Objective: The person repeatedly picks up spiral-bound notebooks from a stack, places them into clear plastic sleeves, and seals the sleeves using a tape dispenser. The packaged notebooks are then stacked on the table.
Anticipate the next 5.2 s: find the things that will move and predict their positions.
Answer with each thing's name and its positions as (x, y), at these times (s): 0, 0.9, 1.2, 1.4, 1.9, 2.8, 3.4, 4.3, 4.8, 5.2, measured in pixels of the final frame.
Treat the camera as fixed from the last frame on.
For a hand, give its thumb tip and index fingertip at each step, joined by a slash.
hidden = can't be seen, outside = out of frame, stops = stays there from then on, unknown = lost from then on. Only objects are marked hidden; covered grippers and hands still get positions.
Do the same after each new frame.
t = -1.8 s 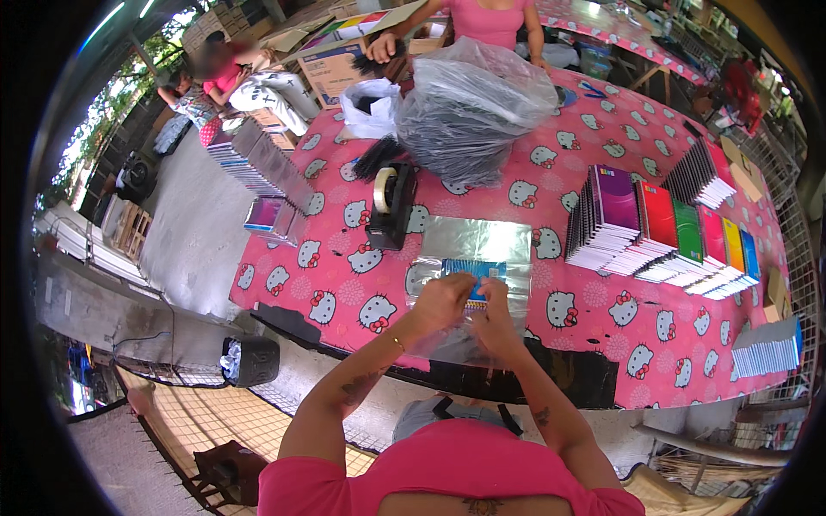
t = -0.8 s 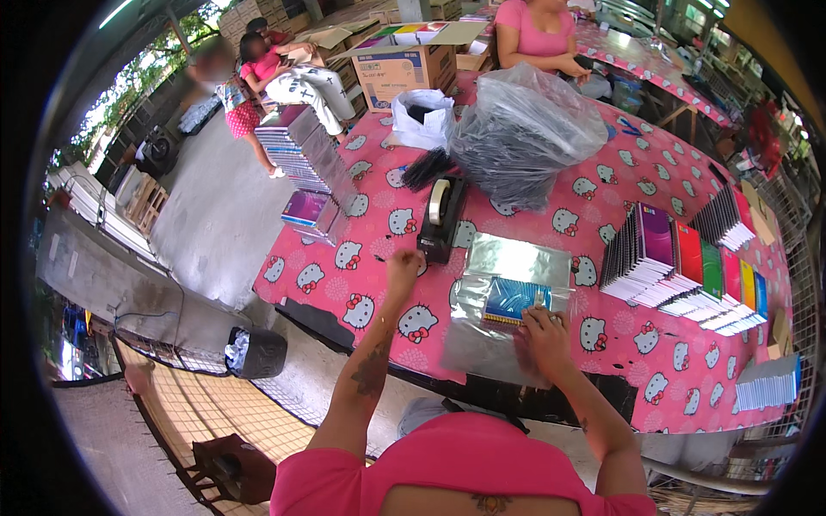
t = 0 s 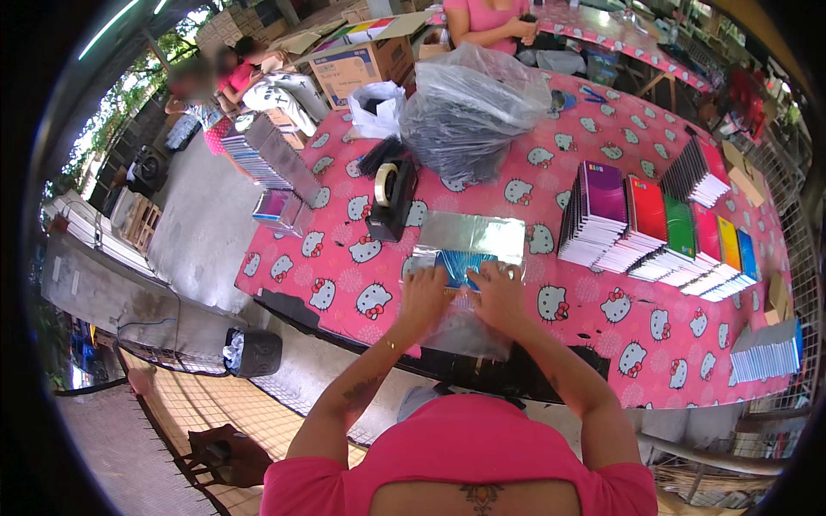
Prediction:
left hand: (463, 299)/(450, 280) (380, 214)/(381, 213) (369, 234)/(366, 232) (420, 256)/(425, 243) (459, 254)/(465, 248) (462, 281)/(463, 253) (463, 258)/(458, 233) (407, 223)/(403, 224) (466, 249)/(468, 244) (481, 283)/(463, 248)
right hand: (469, 285)/(478, 266) (466, 273)/(465, 257) (451, 277)/(450, 256) (447, 281)/(448, 259) (483, 293)/(483, 261) (483, 280)/(476, 258) (477, 269)/(478, 245) (479, 264)/(482, 247) (485, 258)/(488, 241) (473, 304)/(455, 304)

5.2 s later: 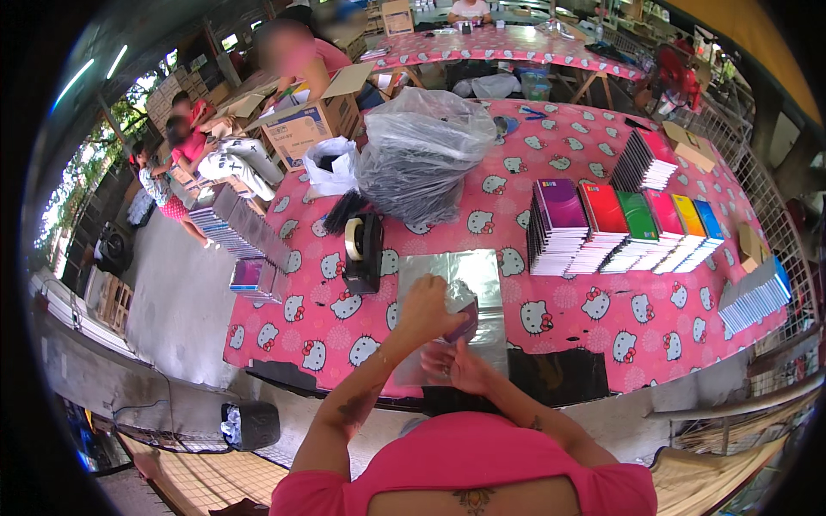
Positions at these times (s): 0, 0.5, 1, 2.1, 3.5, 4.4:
bundle of spiral notebooks: (460, 316) (450, 321) (430, 325) (440, 332) (448, 327) (449, 324)
clear plastic wrapper: (458, 307) (450, 310) (428, 318) (443, 321) (448, 315) (447, 314)
left hand: (464, 315)/(440, 286) (431, 305)/(423, 284) (354, 280)/(357, 284) (464, 305)/(470, 286) (449, 301)/(440, 286) (428, 294)/(424, 288)
right hand: (461, 336)/(443, 340) (465, 316)/(466, 288) (430, 327)/(437, 309) (458, 348)/(455, 322) (462, 312)/(465, 289) (461, 310)/(466, 286)

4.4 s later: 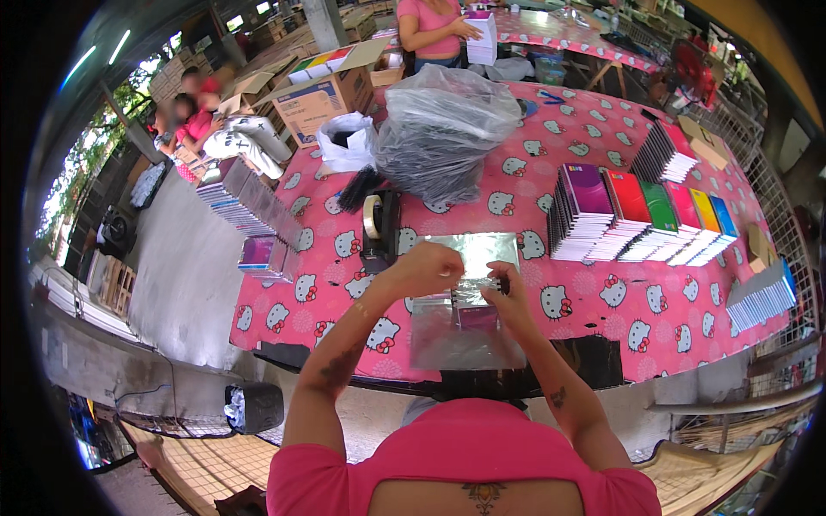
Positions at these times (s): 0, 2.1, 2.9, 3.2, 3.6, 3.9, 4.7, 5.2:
bundle of spiral notebooks: (475, 306) (255, 252) stops
clear plastic wrapper: (474, 295) (255, 252) stops
blue spiral notebook: (723, 215) (740, 224) (716, 311) stops
pink spiral notebook: (681, 206) (702, 209) (645, 324) (643, 322) hidden hidden hidden hidden
green spiral notebook: (658, 204) (658, 204) (669, 209) (690, 232) (661, 328) (661, 328) hidden hidden
red spiral notebook: (627, 196) (627, 196) (627, 196) (648, 206) (647, 324) (659, 322) hidden hidden
yellow spiral notebook: (705, 210) (705, 210) (705, 210) (705, 210) (705, 210) (714, 213) (701, 316) (701, 316)
green spiral notebook: hidden hidden hidden (650, 205) (650, 205) (661, 203) (678, 320) (678, 320)
left hand: (450, 275)/(446, 269) (686, 248)/(694, 228) (647, 289)/(637, 280) (634, 222)/(639, 205) (647, 296)/(632, 289) (669, 234)/(674, 220) (635, 228)/(637, 212) (601, 198)/(596, 194)
right hand: (483, 292)/(488, 268) (714, 253)/(723, 231) (654, 261)/(657, 244) (671, 254)/(675, 239) (661, 287)/(659, 273) (703, 238)/(707, 223) (645, 235)/(649, 211) (647, 237)/(645, 221)

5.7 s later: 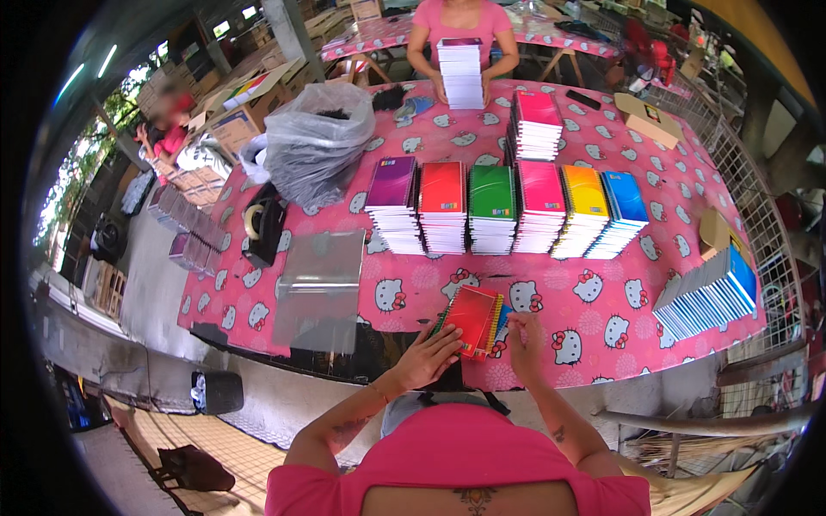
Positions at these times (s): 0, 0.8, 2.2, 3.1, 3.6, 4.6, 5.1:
blue spiral notebook: (503, 320) (501, 300) hidden hidden hidden hidden hidden
purple spiral notebook: (391, 182) (390, 224) hidden hidden hidden hidden hidden
bundle of spiral notebooks: hidden hidden (433, 331) (324, 311) (324, 310) (325, 285) (325, 285)
left hand: (449, 353)/(460, 336) (389, 249)/(395, 233) (416, 363)/(425, 330) (322, 333)/(310, 295) (325, 330)/(314, 294) (302, 300)/(299, 302) (298, 333)/(300, 326)
right hand: (509, 330)/(508, 318) (500, 324)/(502, 315) (447, 316)/(440, 317) (319, 333)/(336, 294) (324, 326)/(334, 293) (361, 306)/(366, 300) (356, 333)/(355, 328)

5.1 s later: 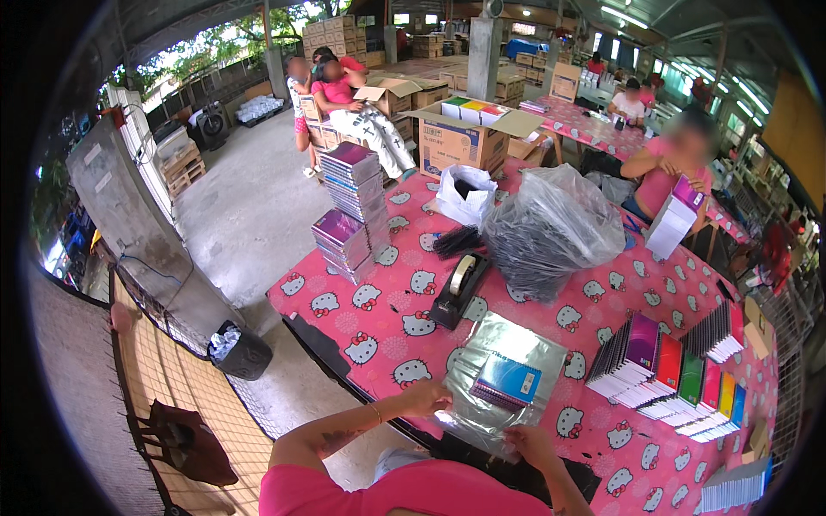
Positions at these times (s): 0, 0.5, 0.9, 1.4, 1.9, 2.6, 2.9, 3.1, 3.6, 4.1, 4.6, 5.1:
clear plastic wrapper: (499, 387) (502, 389) (504, 383) (506, 377) stops
left hand: (449, 412)/(452, 405) (451, 414)/(451, 410) (459, 378)/(461, 377) (484, 346)/(483, 342) (520, 341)/(523, 336) (519, 344)/(527, 340) (502, 376)/(511, 369) (503, 386)/(511, 378) (502, 388)/(509, 372) (443, 296)/(439, 296) (429, 315)/(421, 317) (500, 381)/(477, 373)
right hand: (510, 438)/(510, 432) (513, 441)/(511, 436) (524, 429)/(526, 423) (482, 410)/(495, 385) (486, 409)/(495, 385) (486, 407)/(494, 384) (480, 406)/(491, 384) (479, 406)/(491, 388) (511, 400)/(517, 375) (502, 403)/(512, 385) stops

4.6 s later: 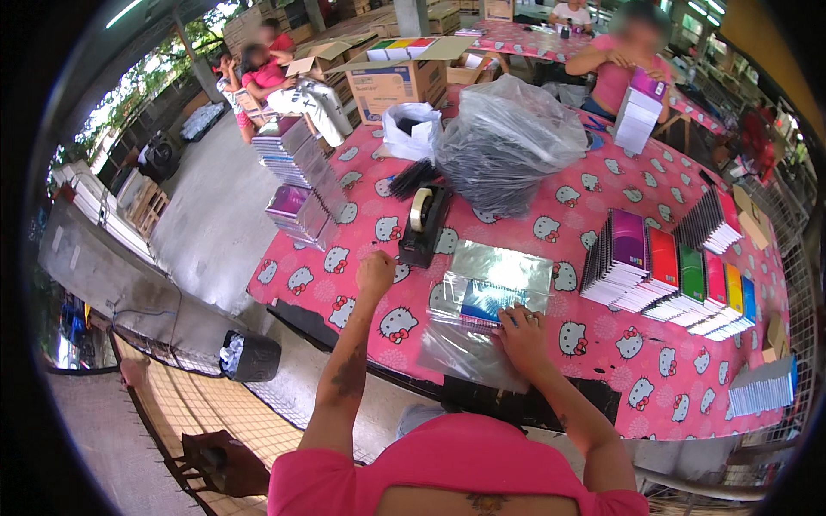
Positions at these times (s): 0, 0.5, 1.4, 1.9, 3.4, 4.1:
left hand: (398, 261)/(391, 264) (487, 310)/(463, 307) (403, 239)/(395, 232) (394, 260)/(389, 257) (479, 288)/(483, 275) (484, 293)/(480, 284)
right hand: (498, 333)/(502, 313) (492, 335)/(498, 313) (510, 310)/(507, 292) (473, 316)/(476, 297) (493, 289)/(491, 273) (492, 300)/(494, 283)

